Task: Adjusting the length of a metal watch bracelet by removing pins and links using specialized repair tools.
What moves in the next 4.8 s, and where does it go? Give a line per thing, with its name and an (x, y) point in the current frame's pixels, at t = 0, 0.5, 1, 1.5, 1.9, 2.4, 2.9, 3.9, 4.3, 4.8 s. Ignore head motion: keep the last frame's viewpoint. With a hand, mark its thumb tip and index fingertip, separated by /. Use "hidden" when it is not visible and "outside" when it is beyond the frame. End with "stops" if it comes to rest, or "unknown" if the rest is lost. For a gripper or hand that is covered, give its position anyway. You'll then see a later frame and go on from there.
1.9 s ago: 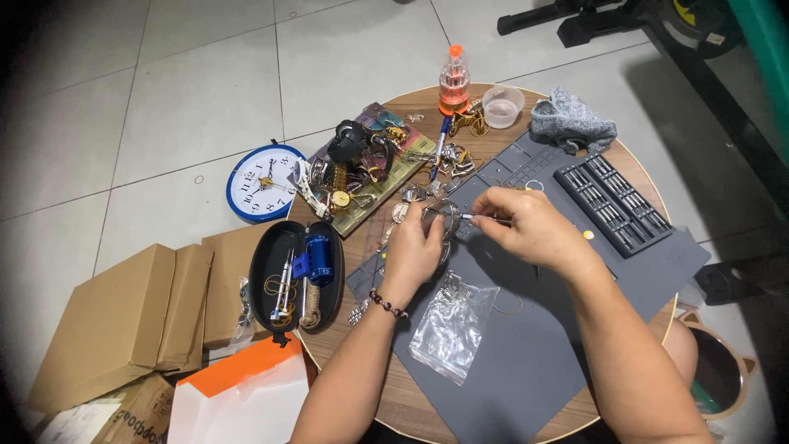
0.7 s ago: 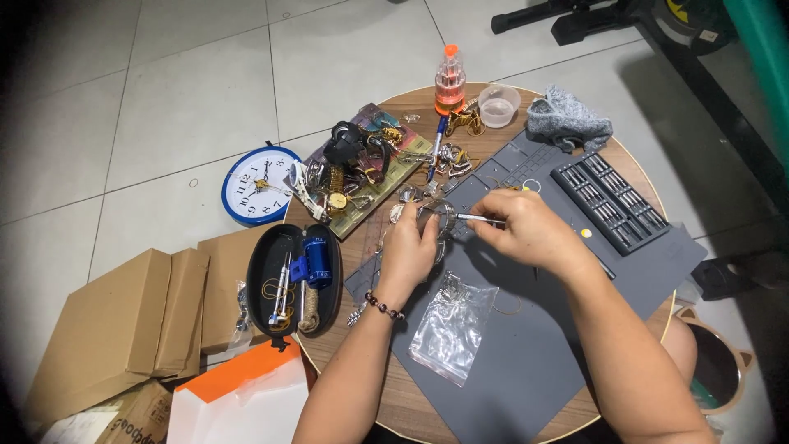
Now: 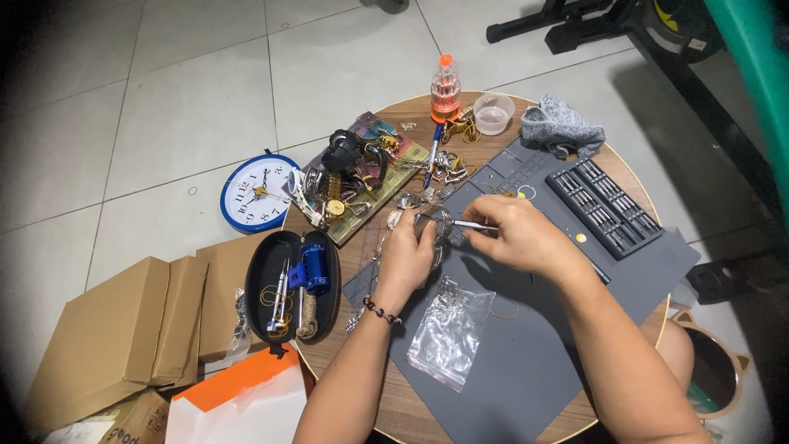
silver metal bracelet watch: (435, 226) (436, 225) (442, 226) (451, 237) (432, 240) (417, 241) (422, 230) (424, 219) (429, 221) (333, 217)
thin silver pin tool: (472, 226) (473, 225) (482, 226) (484, 225) (471, 218) hidden hidden (446, 198) (451, 203) (435, 212)
left hand: (432, 225)/(427, 221) (433, 226)/(428, 222) (432, 227)/(432, 223) (469, 251)/(442, 212) (454, 230)/(447, 224) (427, 224)/(430, 214) (435, 235)/(421, 211) (426, 248)/(417, 216) (431, 250)/(422, 219) (343, 200)/(333, 203)
right hand: (472, 232)/(465, 221) (472, 233)/(468, 222) (478, 230)/(475, 224) (477, 229)/(476, 225) (483, 226)/(472, 216) (449, 203)/(449, 206) (430, 203)/(439, 201) (444, 209)/(446, 205) (448, 215)/(455, 211) (439, 214)/(425, 205)

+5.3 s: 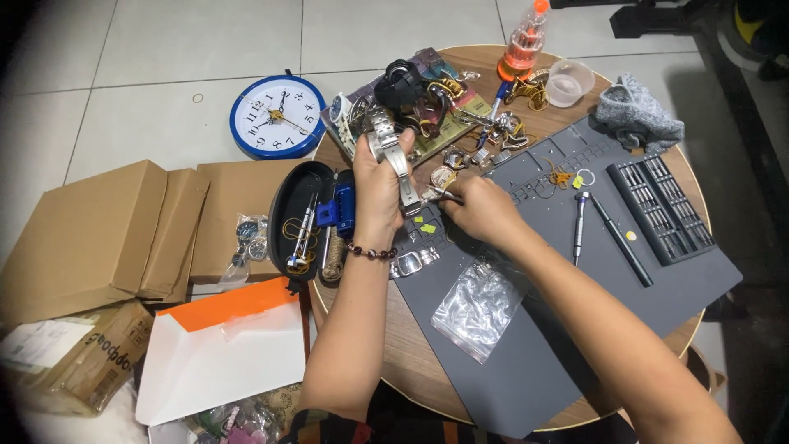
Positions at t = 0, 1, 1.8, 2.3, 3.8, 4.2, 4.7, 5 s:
silver metal bracelet watch: (392, 153) (413, 155) (483, 203) (463, 209) (451, 179) (426, 169) (413, 164) (417, 164)
thin silver pin tool: (449, 195) hidden (529, 204) (518, 212) (575, 194) (577, 187) (601, 174) (628, 173)
left hand: (414, 135)/(393, 137) (432, 139)/(406, 132) (518, 202)/(506, 195) (497, 203)/(486, 191) (483, 170)/(477, 165) (458, 156)/(460, 150) (443, 150)/(450, 147) (446, 151)/(451, 149)
right hand: (444, 205)/(445, 201) (448, 198)/(453, 196) (525, 210)/(524, 197) (525, 217)/(530, 214) (567, 202)/(561, 206) (568, 199)/(555, 200) (590, 186)/(580, 192) (616, 184)/(603, 192)

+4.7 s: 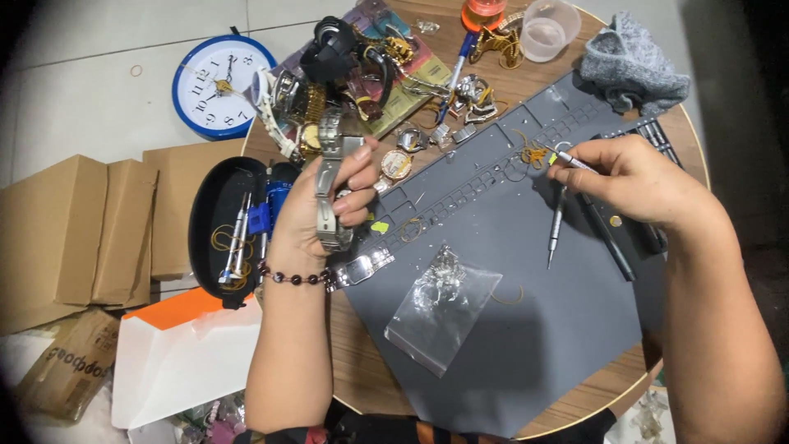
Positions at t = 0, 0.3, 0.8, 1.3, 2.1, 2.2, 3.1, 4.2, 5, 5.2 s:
silver metal bracelet watch: (330, 173) (334, 173) (330, 170) (323, 177) (331, 176) (333, 175) (369, 185) (425, 212) (441, 217) (439, 219)
thin silver pin tool: (573, 162) (606, 159) (652, 180) (647, 182) (502, 246) (482, 251) (470, 236) (482, 230) (494, 236) (498, 216)
left hand: (366, 152)/(376, 146) (370, 153)/(377, 149) (363, 152)/(375, 148) (358, 154)/(370, 145) (371, 145)/(380, 147) (372, 146)/(376, 151) (403, 169)/(409, 156) (464, 202)/(452, 187) (476, 211)/(466, 192) (475, 208)/(470, 192)
right hand: (559, 177)/(549, 183) (591, 173)/(577, 182) (631, 190)/(629, 203) (631, 189)/(637, 217) (482, 256)/(475, 252) (471, 259)/(463, 253) (470, 245)/(475, 238) (516, 243)/(475, 216) (501, 245)/(470, 225) (515, 223)/(485, 200)

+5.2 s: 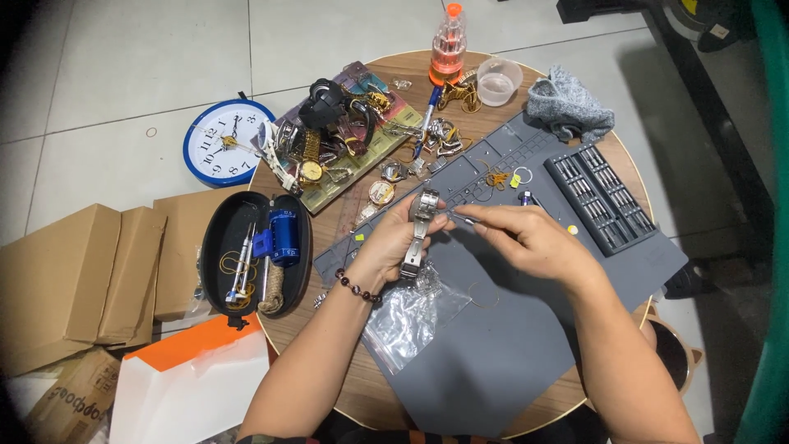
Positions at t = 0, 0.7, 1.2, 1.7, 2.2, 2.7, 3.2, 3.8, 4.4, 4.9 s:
silver metal bracelet watch: (419, 231) (419, 229) (421, 230) (422, 231) (423, 228) (417, 226) (418, 222) (436, 214) (440, 217) (442, 219)
left hand: (448, 219)/(444, 208) (448, 216)/(442, 204) (449, 213)/(442, 201) (450, 216)/(443, 201) (448, 213)/(440, 199) (440, 210)/(429, 200) (442, 209)/(436, 196) (430, 203)/(432, 196) (432, 209)/(437, 198) (432, 210)/(435, 196)
right hand: (480, 226)/(454, 209) (480, 232)/(454, 216) (474, 231)/(453, 216) (474, 230)/(451, 216) (474, 233)/(449, 214) (480, 235)/(444, 212) (480, 221)/(450, 200) (480, 227)/(446, 205) (466, 223)/(436, 201) (466, 221)/(436, 201)

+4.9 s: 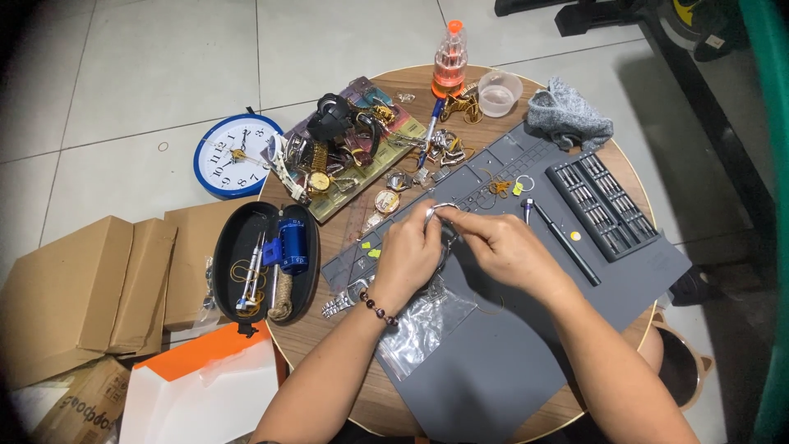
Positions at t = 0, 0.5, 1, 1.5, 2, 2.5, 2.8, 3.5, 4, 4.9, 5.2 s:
right hand: (466, 228)/(438, 209) (465, 229)/(439, 209) (468, 229)/(439, 208) (469, 232)/(440, 212) (468, 231)/(442, 212) (467, 237)/(470, 227) stops

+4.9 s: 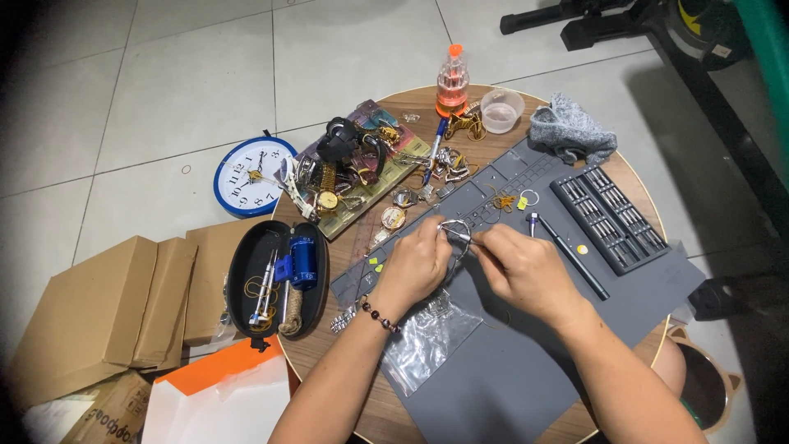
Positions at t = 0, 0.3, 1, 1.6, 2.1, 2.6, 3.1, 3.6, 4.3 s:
silver metal bracelet watch: (455, 242) (456, 244) (456, 245) (456, 244) (456, 245) (456, 245) (456, 245) (413, 235) (426, 240)
thin silver pin tool: (467, 241) (477, 245) (467, 240) (475, 243) (475, 244) (472, 244) (471, 244) (490, 220) (462, 243)
left hand: (441, 237)/(442, 224) (442, 238)/(445, 226) (442, 237)/(444, 225) (443, 237)/(444, 227) (442, 238)/(445, 228) (442, 237)/(445, 227) (442, 238)/(445, 227) (397, 209)/(422, 187) (390, 218)/(417, 190)
right hand: (479, 246)/(474, 245) (478, 253)/(477, 242) (482, 250)/(477, 245) (477, 254)/(474, 238) (479, 254)/(476, 244) (479, 251)/(478, 244) (479, 251)/(477, 245) (475, 232)/(477, 220) (441, 257)/(441, 251)

